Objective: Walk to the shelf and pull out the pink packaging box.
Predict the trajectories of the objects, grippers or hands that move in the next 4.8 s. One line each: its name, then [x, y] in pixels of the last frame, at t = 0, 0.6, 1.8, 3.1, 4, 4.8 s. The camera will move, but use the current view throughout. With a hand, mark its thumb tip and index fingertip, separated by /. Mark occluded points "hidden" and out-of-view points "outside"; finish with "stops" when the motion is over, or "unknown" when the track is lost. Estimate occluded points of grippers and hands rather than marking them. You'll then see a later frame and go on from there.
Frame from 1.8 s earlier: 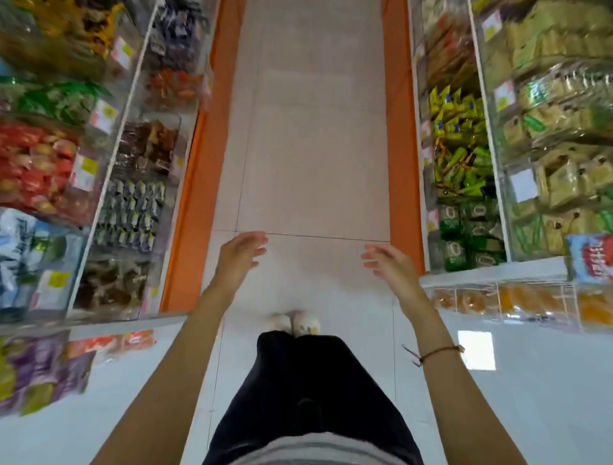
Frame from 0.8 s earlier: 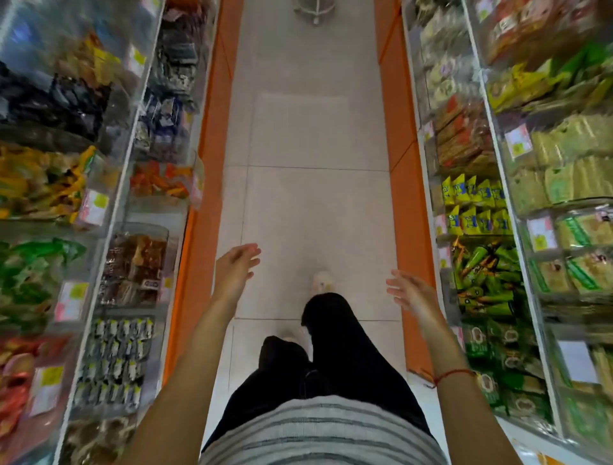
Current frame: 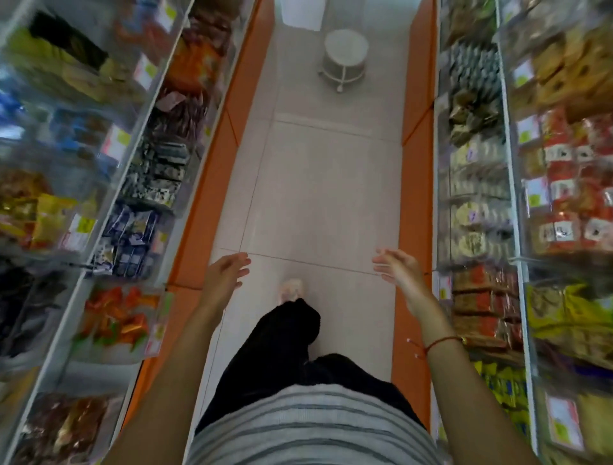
left hand: [243, 255]/[247, 253] [296, 65]/[298, 68] outside outside outside outside
right hand: [381, 251]/[375, 251] [406, 77]/[402, 82] outside outside outside outside

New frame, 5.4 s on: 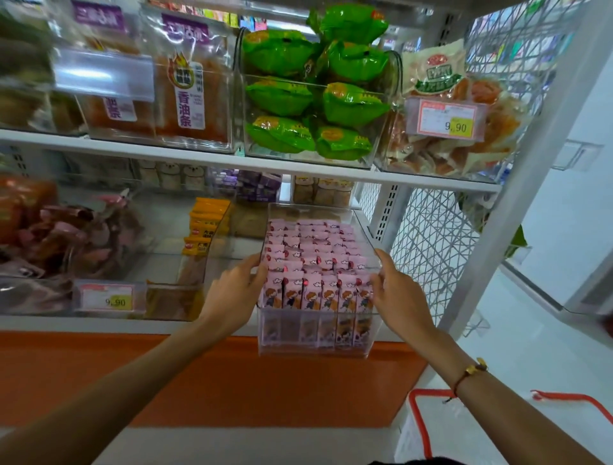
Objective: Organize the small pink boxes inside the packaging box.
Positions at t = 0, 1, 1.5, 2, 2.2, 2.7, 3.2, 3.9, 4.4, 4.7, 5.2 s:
small pink cartoon snack pack: hidden hidden [295, 203] [295, 259] [289, 267] [289, 262] [289, 263] [282, 263] [268, 227] [238, 220] [253, 242]
left hand: [266, 259]/[270, 256] [263, 253]/[266, 247] [260, 252]/[262, 248] [285, 281]/[283, 259] [284, 282]/[281, 267] [291, 281]/[284, 253] [276, 267]/[293, 271] [293, 285]/[280, 244] [275, 251]/[263, 220] [258, 248]/[247, 223] [253, 250]/[250, 215]
right hand: [371, 271]/[373, 245] [277, 221]/[280, 230] [318, 189]/[318, 188] [314, 234]/[307, 235] [314, 240]/[300, 251] [293, 251]/[294, 240] [293, 255]/[291, 238] [291, 252]/[303, 231] [289, 238]/[287, 217] [262, 246]/[253, 227] [281, 257]/[274, 239]

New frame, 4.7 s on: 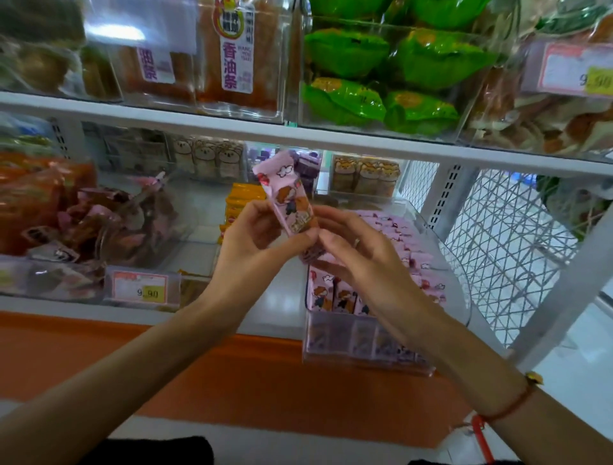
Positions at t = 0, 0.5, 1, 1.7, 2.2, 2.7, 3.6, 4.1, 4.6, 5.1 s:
small pink cartoon snack pack: [290, 203] [306, 231] [313, 186] hidden hidden hidden hidden hidden hidden hidden
small pink cartoon snack pack: hidden hidden hidden hidden hidden [330, 199] [360, 241] [359, 234] [352, 248] [344, 231]
left hand: [315, 239]/[299, 208] [309, 241]/[304, 197] [322, 196]/[320, 178] [322, 207]/[320, 185] [320, 249]/[315, 232] [306, 236]/[309, 233] [360, 274]/[347, 236] [355, 265]/[350, 229] [343, 250]/[360, 249] [328, 253]/[334, 210]
right hand: [318, 237]/[308, 213] [337, 251]/[331, 230] [344, 250]/[341, 234] [343, 244]/[340, 241] [320, 218]/[316, 214] [333, 184]/[333, 182] [375, 229]/[355, 225] [366, 239]/[363, 210] [372, 225]/[355, 223] [363, 233]/[357, 204]

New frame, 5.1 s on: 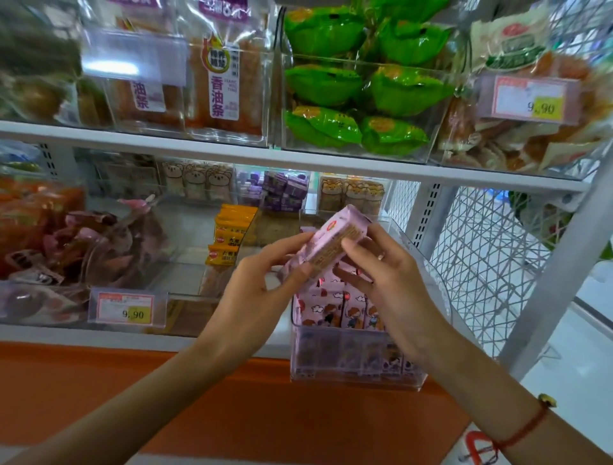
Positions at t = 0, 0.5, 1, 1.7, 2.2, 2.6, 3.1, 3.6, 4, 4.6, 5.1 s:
small pink cartoon snack pack: [326, 245] [338, 254] [324, 246] [271, 208] [292, 195] [310, 212] hidden hidden hidden hidden hidden
small pink cartoon snack pack: hidden hidden hidden hidden hidden hidden hidden hidden [314, 225] [335, 258] [334, 259]
left hand: [311, 267]/[316, 226] [324, 269]/[329, 250] [324, 266]/[318, 232] [262, 215]/[253, 193] [286, 201]/[280, 184] [307, 212]/[310, 195] [303, 246]/[303, 236] [302, 261]/[300, 242] [298, 256]/[296, 244] [358, 284]/[338, 244] [331, 260]/[342, 264]
right hand: [342, 246]/[337, 220] [353, 251]/[346, 231] [332, 257]/[334, 223] [338, 243]/[323, 225] [310, 238]/[307, 238] [317, 243]/[309, 246] [312, 231]/[311, 217] [306, 250]/[307, 248] [312, 206]/[314, 208] [348, 246]/[332, 244] [346, 243]/[337, 242]

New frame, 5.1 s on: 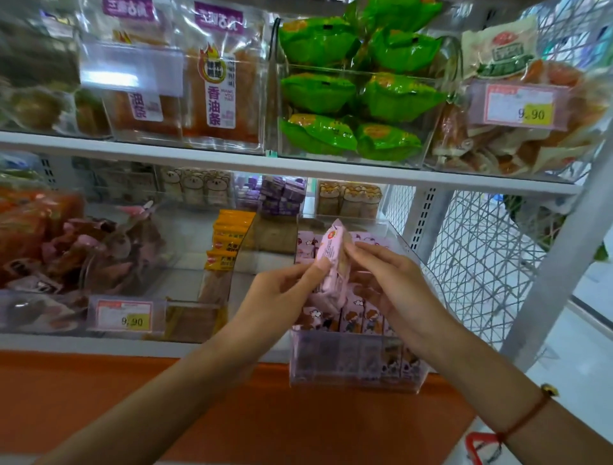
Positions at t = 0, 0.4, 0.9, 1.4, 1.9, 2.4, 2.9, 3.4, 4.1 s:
small pink cartoon snack pack: [331, 264] [329, 262] [322, 257] [330, 240] [309, 251] [315, 267] [281, 218] [288, 214] hidden
left hand: [328, 266]/[339, 269] [328, 279]/[329, 237] [310, 279]/[308, 244] [321, 272]/[317, 249] [292, 246]/[291, 253] [295, 285]/[291, 252] [282, 227]/[274, 204] [290, 218]/[289, 198] [304, 237]/[299, 216]
right hand: [343, 248]/[335, 246] [349, 238]/[338, 245] [348, 271]/[347, 241] [332, 258]/[332, 235] [340, 256]/[335, 247] [336, 294]/[338, 255] [339, 232]/[326, 220] [306, 249]/[296, 247] [313, 250]/[306, 248]

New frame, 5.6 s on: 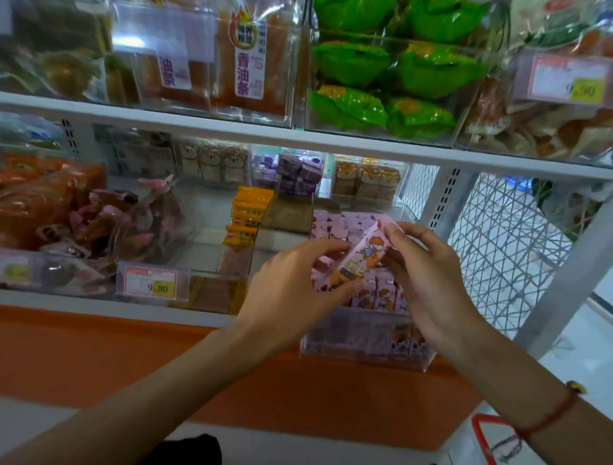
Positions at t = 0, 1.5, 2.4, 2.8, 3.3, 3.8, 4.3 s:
small pink cartoon snack pack: [359, 257] [357, 233] [351, 217] [310, 206] [291, 194] [329, 211] hidden
left hand: [369, 284]/[354, 236] [350, 261]/[344, 226] [355, 251]/[340, 221] [313, 212]/[301, 190] [294, 200]/[280, 168] [336, 218]/[330, 184] [321, 239]/[317, 227]
right hand: [385, 226]/[380, 227] [369, 252]/[369, 218] [353, 273]/[347, 234] [346, 235]/[342, 200] [320, 235]/[322, 232] [333, 248]/[323, 241] [323, 250]/[320, 223]

